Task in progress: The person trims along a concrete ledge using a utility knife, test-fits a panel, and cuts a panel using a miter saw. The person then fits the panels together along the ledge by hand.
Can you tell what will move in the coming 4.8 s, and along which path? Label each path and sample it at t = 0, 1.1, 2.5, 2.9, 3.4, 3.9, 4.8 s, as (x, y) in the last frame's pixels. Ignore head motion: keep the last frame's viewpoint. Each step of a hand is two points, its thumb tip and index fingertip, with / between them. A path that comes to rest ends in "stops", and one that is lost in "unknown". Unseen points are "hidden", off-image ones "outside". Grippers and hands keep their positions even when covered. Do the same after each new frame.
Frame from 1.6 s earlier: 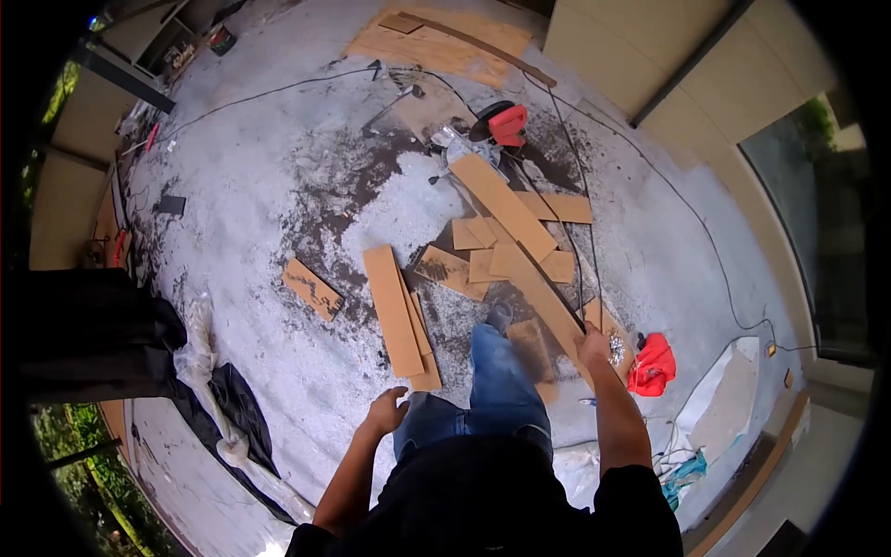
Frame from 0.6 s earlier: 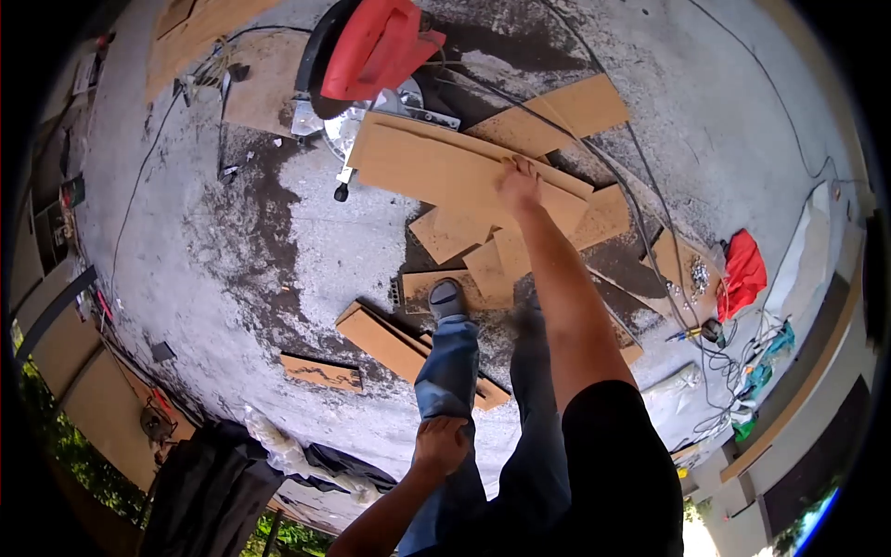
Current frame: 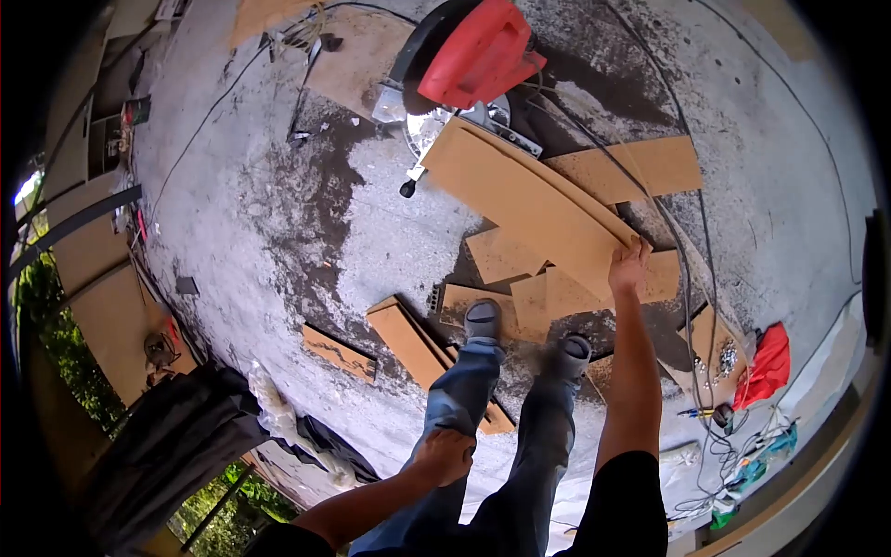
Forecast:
tan hollow-core decking panel: (554, 178) (552, 477) (665, 518) (689, 555) (688, 556) (707, 550) outside
left hand: (469, 450)/(472, 443) (483, 534)/(492, 499) outside outside outside outside outside
right hand: (615, 248)/(634, 234) outside outside outside outside outside outside

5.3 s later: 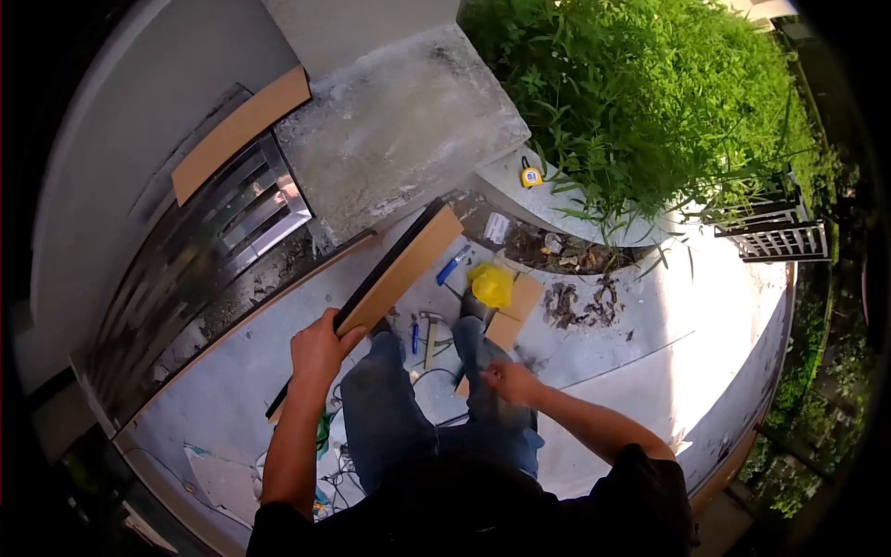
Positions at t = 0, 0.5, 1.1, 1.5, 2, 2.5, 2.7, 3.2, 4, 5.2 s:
tan hollow-core decking panel: (373, 299) (429, 240) (421, 247) (450, 210) (445, 205) (442, 193) (442, 192) (442, 190) (439, 193) (446, 190)
yellow tape measure: (530, 175) (526, 174) (419, 304) stops
left hand: (363, 329)/(338, 316) (420, 259)/(412, 238) (442, 240)/(443, 214) (470, 268)/(469, 262) (396, 238)/(392, 228) (393, 229)/(399, 222) (393, 229)/(398, 221) (389, 230)/(390, 227) (380, 236)/(382, 237) (378, 236)/(382, 230)
right hand: (485, 368)/(492, 373) (523, 183)/(526, 171) (455, 243)/(446, 234) (490, 199)/(472, 191) (495, 187)/(472, 173) (487, 174)/(468, 165) (484, 174)/(466, 165) (480, 174)/(465, 172) stops

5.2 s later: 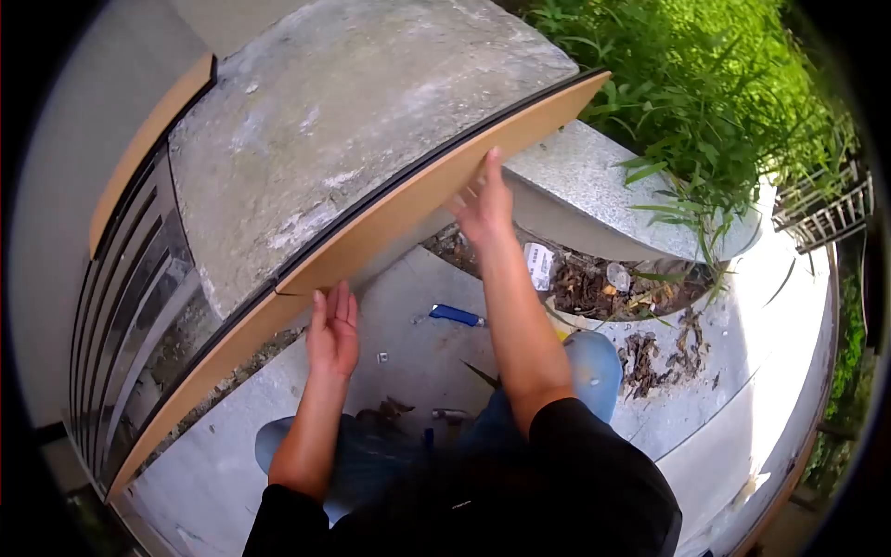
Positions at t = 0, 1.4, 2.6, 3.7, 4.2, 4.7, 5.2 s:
tan hollow-core decking panel: (439, 185) (418, 193) (443, 180) (516, 285) hidden hidden hidden
left hand: (315, 295)/(326, 283) (323, 296)/(330, 289) (320, 296)/(325, 287) (402, 419)/(386, 382) unknown
right hand: (498, 151)/(476, 157) (492, 147)/(472, 167) (499, 150)/(475, 155) (631, 250)/(582, 238) unknown

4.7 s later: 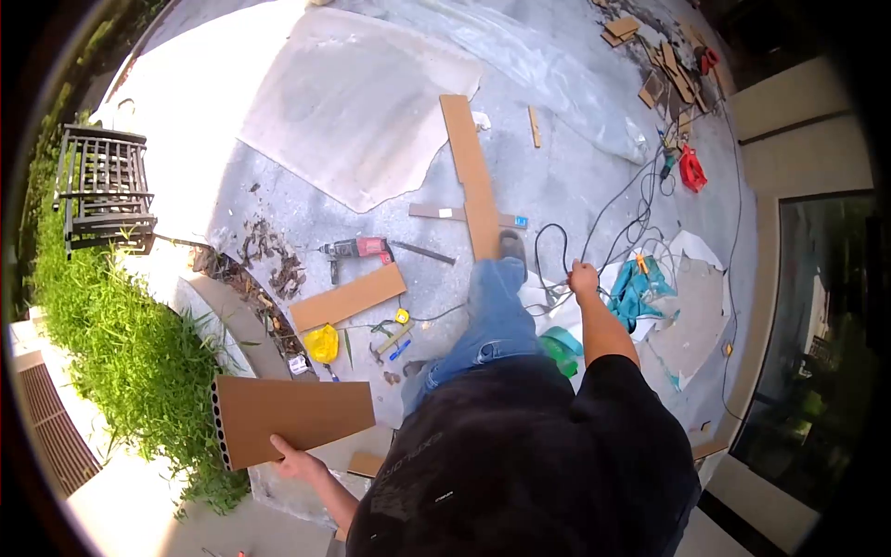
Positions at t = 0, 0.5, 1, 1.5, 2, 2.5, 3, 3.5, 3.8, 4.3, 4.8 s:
tan hollow-core decking panel: (295, 415) (494, 132) (541, 33) outside outside outside outside outside (690, 7) (672, 26) (673, 26)
red miter saw: (706, 61) (706, 61) (706, 61) (706, 61) (706, 61) (706, 61) (706, 61) (706, 61) (706, 61) (706, 61) (691, 48)
left hand: (270, 435)/(267, 434) (457, 120)/(439, 142) (519, 26)/(512, 47) outside outside outside outside outside (691, 13)/(689, 13) (672, 32)/(671, 31) (681, 40)/(681, 41)
right hand: (569, 259)/(569, 267) (621, 174)/(620, 181) (630, 81)/(630, 89) (638, 7)/(639, 14) outside outside outside outside (689, 13)/(688, 15) (674, 46)/(674, 49) (673, 41)/(670, 43)

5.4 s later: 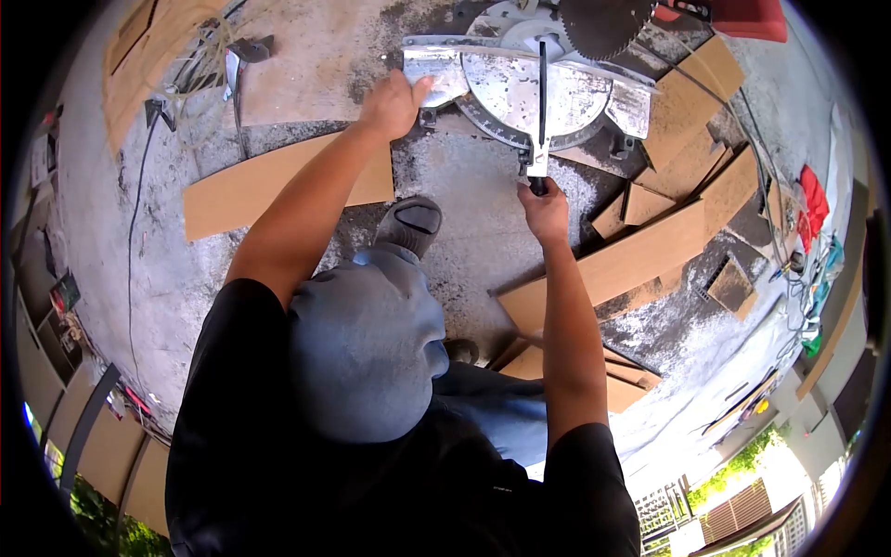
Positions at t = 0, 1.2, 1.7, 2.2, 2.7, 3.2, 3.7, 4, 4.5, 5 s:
tan hollow-core decking panel: (285, 182) (285, 182) (281, 183) (332, 140) (381, 98) (367, 99) (384, 100) (375, 101) stops
red miter saw: (546, 70) (534, 72) (541, 57) (603, 13) (603, 13) (603, 13) (612, 69) (612, 77) (617, 72) (609, 69)
left hand: (430, 81)/(400, 86) (352, 126)/(326, 98) (277, 197)/(285, 193) (320, 164)/(323, 152) (428, 167)/(431, 140) (449, 127)/(497, 105) (447, 118)/(500, 97) (445, 117)/(499, 97) (452, 121)/(502, 98) (456, 120)/(500, 97)
right hand: (515, 185)/(525, 184) (510, 187)/(512, 188) (508, 188)/(515, 190) (524, 216)/(520, 208) (534, 124)/(519, 126) unknown

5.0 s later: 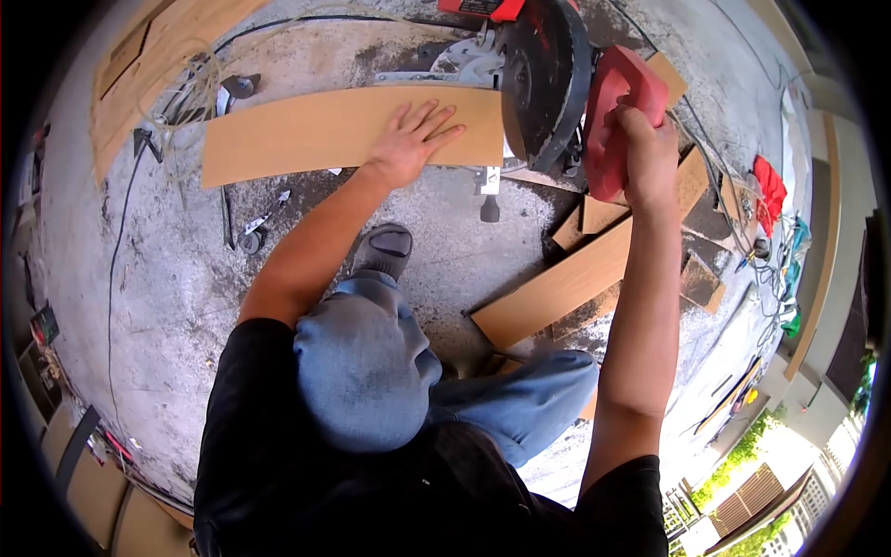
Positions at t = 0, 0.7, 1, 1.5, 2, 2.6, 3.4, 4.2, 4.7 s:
red miter saw: (548, 91) (546, 94) (546, 96) (543, 99) (541, 98) (539, 102) (537, 106) (535, 107) (533, 112)
right hand: (621, 109)/(612, 112) (616, 121)/(606, 121) (613, 127)/(604, 125) (609, 131)/(602, 125) (608, 136)/(601, 130) (603, 145)/(607, 130) (592, 159)/(597, 142) (583, 170)/(590, 154) (573, 178)/(580, 165)

